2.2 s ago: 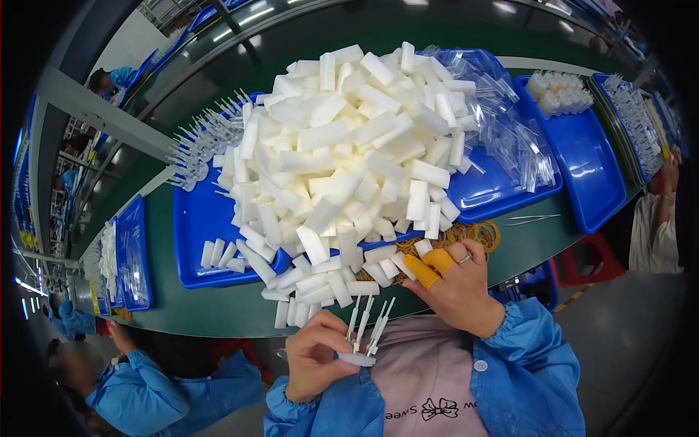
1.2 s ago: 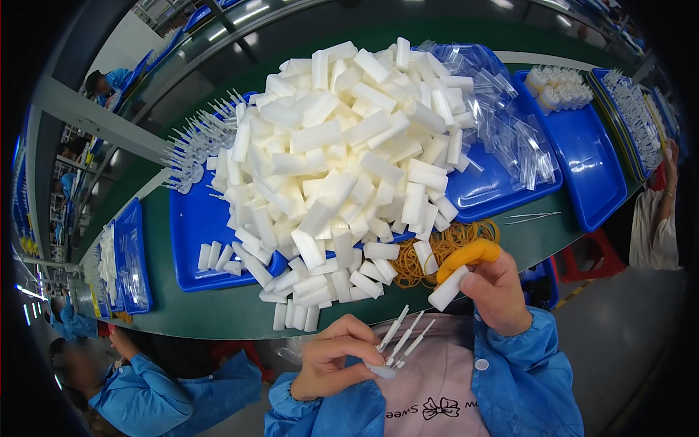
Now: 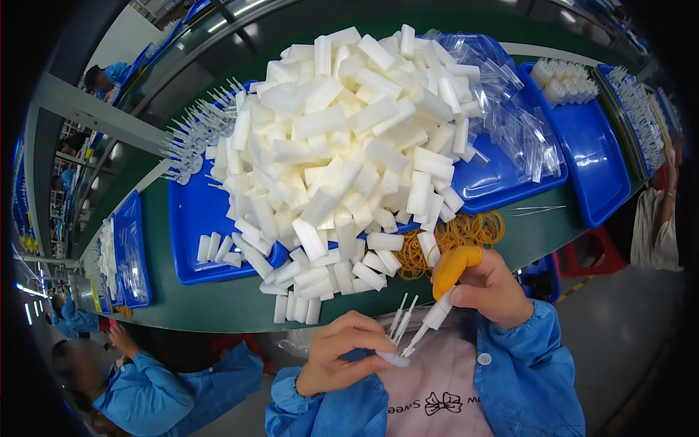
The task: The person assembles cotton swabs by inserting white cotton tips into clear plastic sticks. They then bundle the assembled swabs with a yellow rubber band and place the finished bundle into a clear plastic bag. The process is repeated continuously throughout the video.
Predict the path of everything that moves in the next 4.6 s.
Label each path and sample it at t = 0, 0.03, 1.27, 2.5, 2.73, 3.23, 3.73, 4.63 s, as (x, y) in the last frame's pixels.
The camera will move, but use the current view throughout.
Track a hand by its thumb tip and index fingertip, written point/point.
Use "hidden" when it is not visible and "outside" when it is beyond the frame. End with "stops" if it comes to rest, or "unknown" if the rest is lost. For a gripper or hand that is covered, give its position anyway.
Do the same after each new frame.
white plastic pronged holder: (399, 345) (400, 348) (371, 317) (394, 347) (397, 348) (400, 345) (376, 333) (323, 333)
white foam sleeve: (439, 311) (440, 313) (379, 302) (410, 345) (413, 343) (415, 342) hidden hidden
white foam sleeve: hidden hidden (430, 162) (426, 313) (424, 309) (426, 308) (382, 322) hidden
left hand: (392, 359)/(392, 346) (392, 362)/(393, 348) (372, 336)/(358, 319) (376, 358)/(379, 350) (380, 357)/(383, 351) (383, 354)/(390, 349) (362, 349)/(348, 335) (314, 345)/(304, 341)
right hand: (451, 298)/(441, 284) (450, 299)/(441, 286) (424, 212)/(423, 183) (451, 304)/(433, 279) (446, 294)/(437, 241) (440, 295)/(421, 242) (400, 308)/(379, 277) (421, 270)/(395, 246)

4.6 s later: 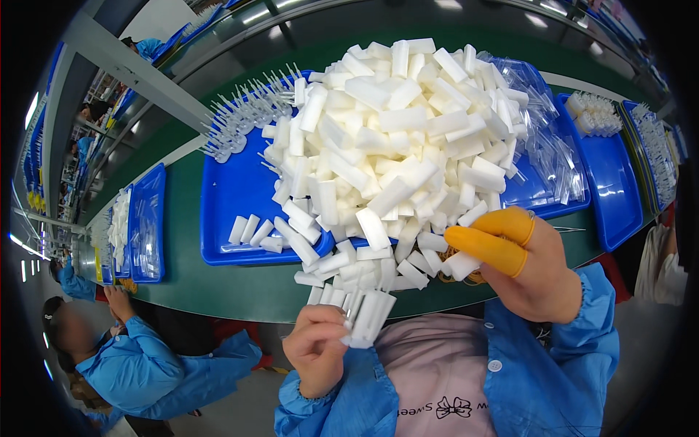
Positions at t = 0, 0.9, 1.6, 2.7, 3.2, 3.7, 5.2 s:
white plastic pronged holder: (365, 326) (440, 338) (453, 343) (439, 325) (445, 323) (431, 323) (432, 330)
white foam sleeve: (463, 264) (485, 288) (465, 344) hidden hidden hidden hidden
white foam sleeve: hidden (479, 248) (479, 248) (495, 271) (475, 308) (446, 319) hidden
white foam sleeve: (433, 241) (433, 241) (433, 241) (433, 241) (433, 241) (431, 241) (479, 261)
left hand: (353, 337)/(346, 332) (410, 361)/(435, 353) (427, 351)/(440, 338) (413, 350)/(433, 337) (411, 354)/(442, 343) (411, 346)/(416, 330) (406, 357)/(424, 351)
right hand: (477, 266)/(461, 240) (497, 269)/(480, 262) (474, 343)/(470, 317) (500, 262)/(489, 252) (474, 303)/(469, 291) (452, 275)/(447, 248) (489, 242)/(466, 223)

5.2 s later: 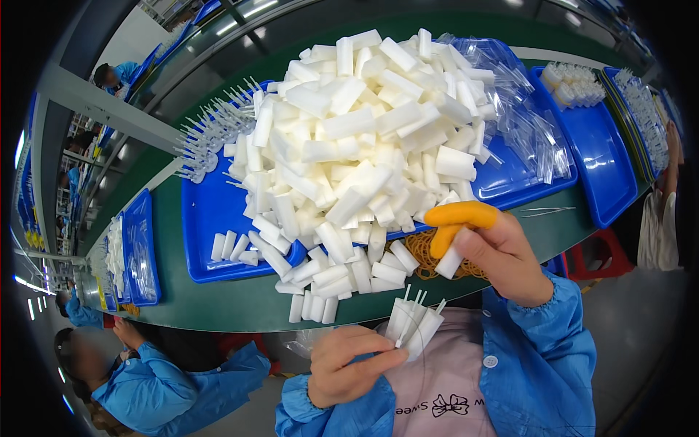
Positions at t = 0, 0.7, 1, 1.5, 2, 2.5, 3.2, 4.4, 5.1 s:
white plastic pronged holder: (410, 331) (419, 331) (424, 334) (424, 346) (342, 363) (329, 356) (377, 327) (436, 310) (440, 311)
white foam sleeve: (452, 257) (440, 292) (449, 304) (433, 346) hidden hidden hidden hidden hidden
clear plastic sleeve: hidden hidden hidden hidden hidden hidden hidden (534, 235) (498, 300)
left hand: (388, 360)/(401, 353) (394, 362)/(414, 352) (396, 368)/(418, 359) (409, 364)/(399, 316) (363, 396)/(380, 325) (351, 382)/(353, 324) (403, 324)/(377, 293) (458, 343)/(434, 274) (455, 339)/(425, 286)
right hand: (456, 239)/(430, 220) (437, 287)/(414, 255) (459, 295)/(444, 281) (436, 347)/(429, 332) (372, 266)/(348, 260) (394, 283)/(378, 279) (453, 249)/(445, 221) (545, 231)/(543, 207) (510, 310)/(522, 269)

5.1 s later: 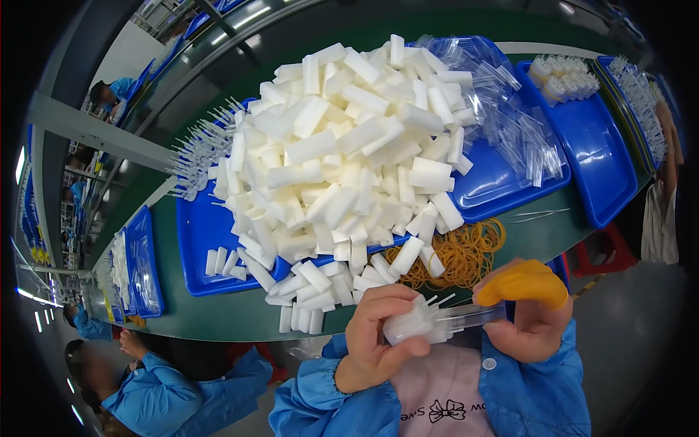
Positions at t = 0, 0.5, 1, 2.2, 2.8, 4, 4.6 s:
white plastic pronged holder: (414, 326) (416, 336) (416, 337) (414, 329) (418, 314) (428, 311) (414, 297)
clear plastic sleeve: (470, 318) (451, 325) (450, 329) (451, 316) (462, 298) hidden hidden
clear plastic sleeve: hidden hidden hidden hidden hidden (533, 155) (520, 212)
left hand: (430, 354)/(400, 300) (421, 360)/(413, 311) (432, 357)/(417, 317) (438, 351)/(411, 315) (405, 341)/(393, 302) (411, 339)/(398, 304) (397, 330)/(386, 276)
right hand: (485, 327)/(495, 287) (473, 329)/(464, 321) (473, 338)/(466, 334) (468, 313)/(468, 286) (477, 297)/(481, 272) (522, 164)/(532, 136) (542, 209)/(536, 186)

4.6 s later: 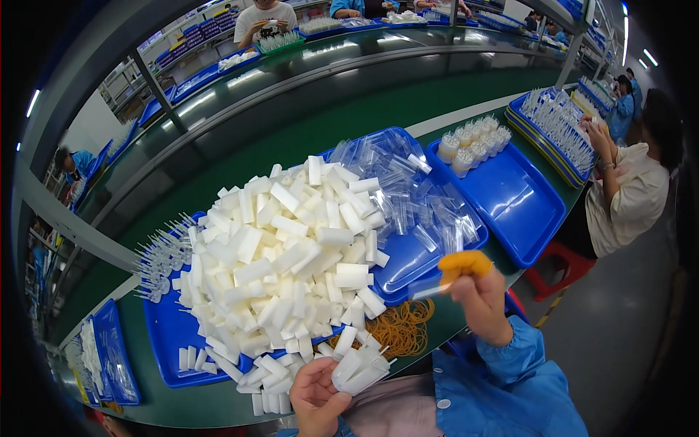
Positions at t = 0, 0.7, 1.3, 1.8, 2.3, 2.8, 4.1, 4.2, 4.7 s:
white plastic pronged holder: (358, 371) (369, 369) (375, 371) (383, 374) (388, 379) (364, 361) (376, 375) (372, 375) (360, 375)
clear plastic sleeve: (430, 288) (410, 335) (412, 340) (408, 358) (409, 368) (395, 361) (397, 379) (392, 381) (376, 384)
left hand: (350, 399)/(331, 359) (366, 395)/(339, 369) (374, 398)/(351, 369) (379, 401)/(367, 372) (379, 405)/(381, 379) (362, 395)/(340, 366) (367, 406)/(341, 360) (365, 406)/(338, 359) (348, 403)/(319, 353)
right hand: (449, 281)/(441, 264) (431, 320)/(419, 309) (425, 329)/(422, 313) (423, 351)/(418, 330) (420, 366)/(417, 340) (415, 364)/(413, 338) (420, 381)/(420, 349) (426, 373)/(428, 336) (426, 261)/(438, 242)

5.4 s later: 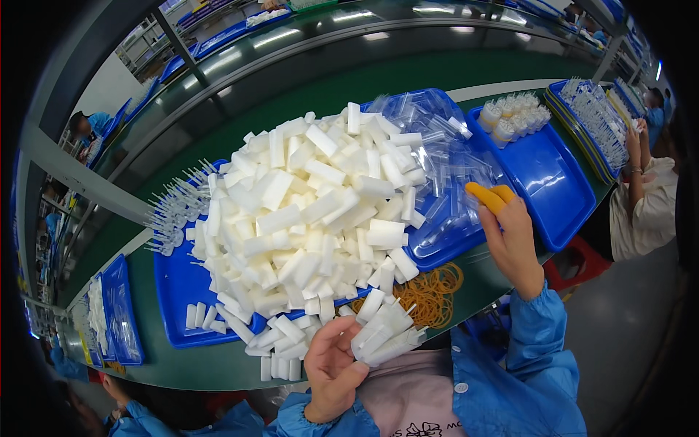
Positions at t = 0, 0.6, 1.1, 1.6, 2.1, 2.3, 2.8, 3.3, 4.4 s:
white plastic pronged holder: (383, 336) (401, 340) (410, 344) (415, 346) (396, 325) (399, 321) (407, 331) (411, 335) (399, 330)
clear plastic sleeve: (470, 204) (446, 319) (436, 333) (438, 332) (433, 310) (435, 304) (435, 334) (424, 343) (413, 339)
left hand: (369, 367)/(346, 315) (393, 373)/(377, 337) (398, 376)/(393, 341) (398, 375)/(405, 343) (388, 354)/(369, 321) (391, 354)/(375, 325) (395, 362)/(381, 325) (398, 362)/(385, 327) (391, 361)/(371, 331)
right hand: (478, 212)/(478, 196) (461, 306)/(461, 290) (449, 327)/(450, 303) (439, 324)/(439, 305) (449, 308)/(442, 275) (453, 300)/(451, 270) (449, 347)/(459, 307) (434, 351)/(440, 321) (474, 293)/(469, 249)

